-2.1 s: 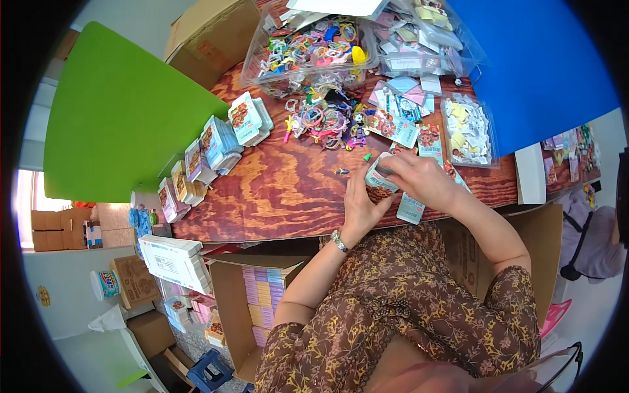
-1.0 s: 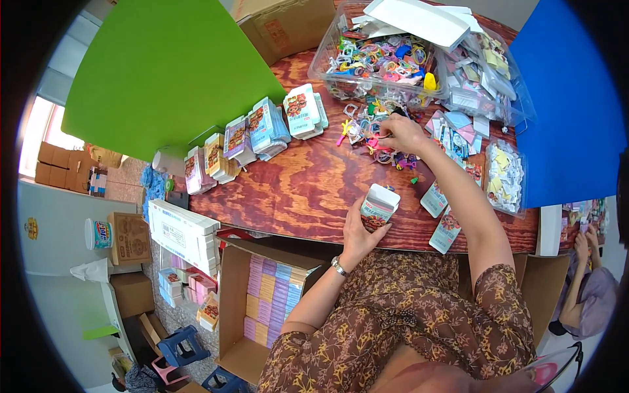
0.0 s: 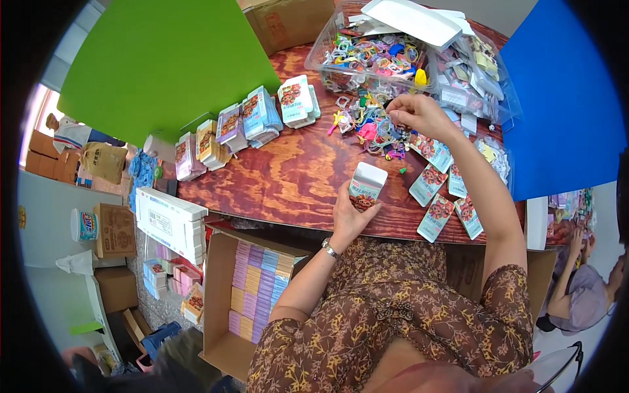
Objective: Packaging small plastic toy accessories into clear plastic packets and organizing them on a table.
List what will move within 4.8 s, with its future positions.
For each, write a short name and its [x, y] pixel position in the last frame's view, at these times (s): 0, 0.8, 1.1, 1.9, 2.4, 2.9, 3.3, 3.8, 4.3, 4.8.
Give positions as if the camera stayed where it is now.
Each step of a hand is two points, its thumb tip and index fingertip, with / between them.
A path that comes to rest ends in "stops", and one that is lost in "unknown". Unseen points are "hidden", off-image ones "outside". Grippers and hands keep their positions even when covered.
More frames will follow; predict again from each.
small teal printed carton: [366, 189] [374, 185] [375, 183] [365, 181] [357, 186] [373, 187] [393, 187] [399, 211] [389, 206] [394, 204]
dark plastic ring trinket: [390, 108] [372, 170] [375, 171] hidden hidden hidden hidden hidden hidden hidden
left hand: [379, 205]/[353, 181] [388, 196]/[363, 171] [387, 196]/[364, 170] [377, 197]/[352, 171] [372, 201]/[348, 176] [387, 206]/[356, 172] [405, 207]/[378, 167] [402, 221]/[389, 199] [396, 228]/[378, 182] [400, 226]/[386, 180]
right hand: [391, 115]/[390, 114] [376, 164]/[370, 158] [381, 163]/[374, 157] [473, 170]/[472, 163] [466, 185]/[465, 178] [409, 156]/[408, 137] [404, 196]/[407, 176] [405, 226]/[407, 207] [498, 184]/[498, 178] [496, 180]/[496, 178]

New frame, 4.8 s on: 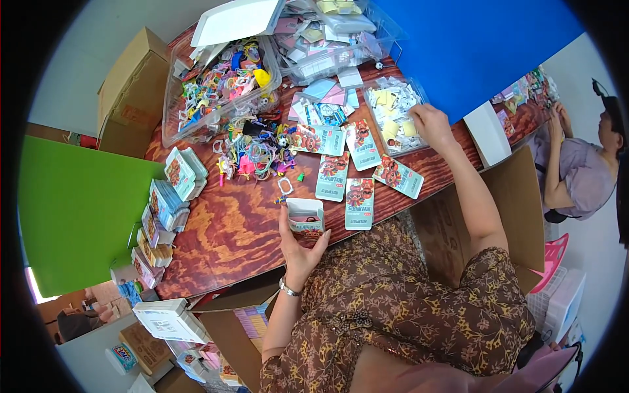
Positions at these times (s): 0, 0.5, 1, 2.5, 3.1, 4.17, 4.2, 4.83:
small teal printed carton: [306, 220] [309, 218] [312, 218] [330, 207] [333, 208] [331, 204] [330, 204] [313, 204]
small yellow picture card: hidden hidden hidden hidden [396, 101] [327, 190] [325, 194] [306, 205]
left hand: [327, 233]/[281, 206] [330, 231]/[286, 203] [331, 231]/[288, 203] [347, 225]/[309, 191] [349, 225]/[311, 194] [344, 215]/[307, 187] [344, 215]/[307, 188] [337, 218]/[289, 202]
right hand: [413, 118]/[412, 115] [411, 134]/[414, 123] [417, 126]/[417, 119] [412, 114]/[401, 95] [400, 107]/[397, 98] [336, 190]/[324, 177] [335, 194]/[323, 181] [333, 216]/[320, 202]

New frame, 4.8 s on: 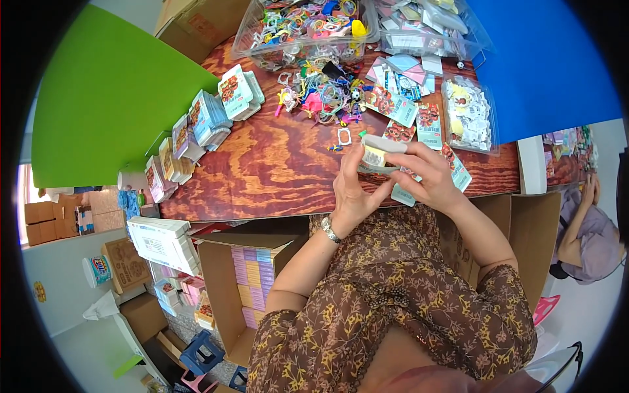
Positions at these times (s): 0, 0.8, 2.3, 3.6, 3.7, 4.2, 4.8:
small teal printed carton: [379, 158] [376, 165] [361, 175] [341, 184] [311, 181] [287, 189] [287, 189]
small teal printed carton: [397, 135] [397, 135] [397, 135] [397, 135] [397, 135] [398, 138] [372, 156]
left hand: [390, 182]/[359, 147] [385, 186]/[364, 155] [379, 191]/[347, 145] [347, 189]/[333, 167] [321, 186]/[306, 169] [337, 177]/[324, 152] [379, 177]/[351, 135]
right hand: [394, 176]/[391, 156] [392, 171]/[390, 159] [384, 184]/[368, 169] [382, 193]/[376, 171] [416, 180]/[415, 159] [386, 161]/[374, 141] [382, 154]/[367, 132]

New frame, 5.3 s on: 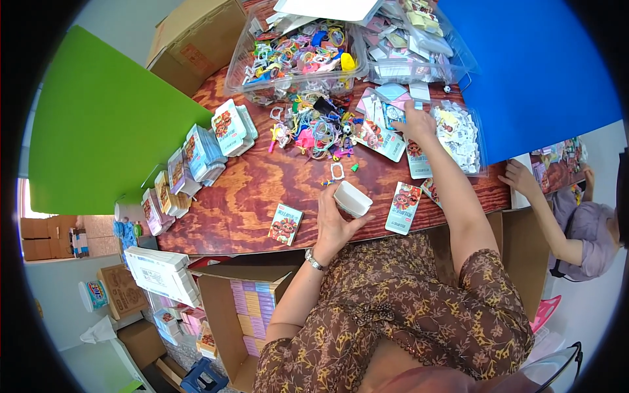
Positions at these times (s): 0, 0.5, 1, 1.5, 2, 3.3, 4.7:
small teal printed carton: [351, 200] [348, 197] [343, 191] [349, 196] [333, 211] [335, 217] [329, 221]
dark blue toy packet: [395, 115] [412, 124] [406, 128] [350, 196] [334, 206] [336, 213] [330, 217]
light blue plastic trinket: hidden hidden hidden hidden hidden [341, 126] [337, 165]
left hand: [367, 215]/[340, 184] [365, 215]/[337, 180] [357, 203]/[328, 182] [352, 209]/[330, 184] [344, 221]/[316, 201] [347, 227]/[319, 207] [344, 230]/[313, 212]
right hand: [395, 125]/[411, 108] [417, 126]/[427, 113] [421, 136]/[419, 131] [383, 193]/[363, 184] [354, 158]/[352, 150] [348, 125]/[343, 118] [340, 166]/[339, 154]

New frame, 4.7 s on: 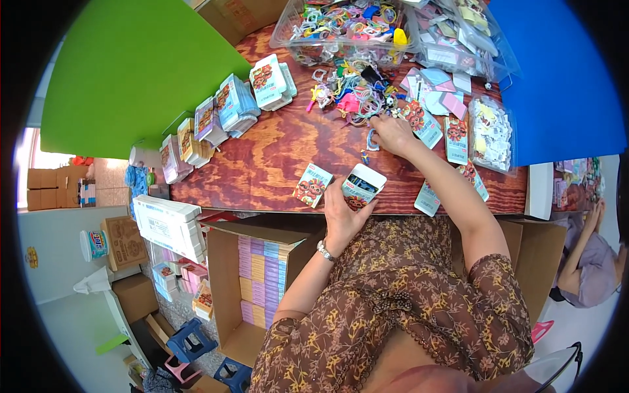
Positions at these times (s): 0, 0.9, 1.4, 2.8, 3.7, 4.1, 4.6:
small teal printed carton: [361, 188] [375, 177] [374, 180] [387, 184] stops
dark blue toy packet: [362, 184] [376, 173] hidden [389, 180] stops
light blue plastic trinket: [371, 137] [381, 153] [378, 168] hidden hidden hidden hidden
left hand: [372, 201]/[344, 177] [382, 193]/[358, 169] [384, 194]/[359, 170] [396, 199]/[378, 168] stops
right hand: [374, 138]/[375, 126] [389, 155]/[389, 145] [383, 169]/[387, 159] [477, 142]/[483, 139] [492, 143]/[490, 138] [491, 146]/[491, 136] [486, 149]/[491, 143]

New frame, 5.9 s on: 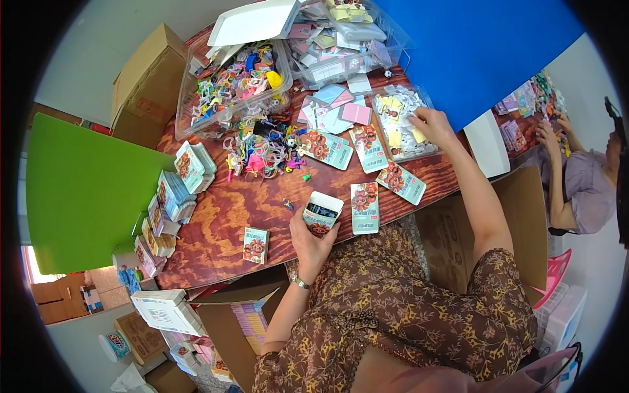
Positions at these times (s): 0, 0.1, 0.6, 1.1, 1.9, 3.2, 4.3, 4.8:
small teal printed carton: [321, 214] [322, 211] [331, 204] [331, 202] [332, 199] [338, 195] [342, 190] [347, 183]
dark blue toy packet: [321, 210] [322, 207] [331, 200] [332, 198] [333, 196] [340, 191] [343, 185] [350, 177]
small yellow picture card: hidden hidden hidden hidden hidden [416, 123] [414, 126] [366, 168]
left hand: [336, 224]/[306, 205] [336, 221]/[306, 202] [342, 215]/[314, 193] unknown
right hand: [411, 121]/[415, 119] [410, 121]/[415, 121] [410, 108]/[414, 110] [411, 131]/[413, 116] [417, 120]/[417, 116] [414, 133]/[412, 120] [411, 130]/[412, 128] [362, 174]/[361, 165]

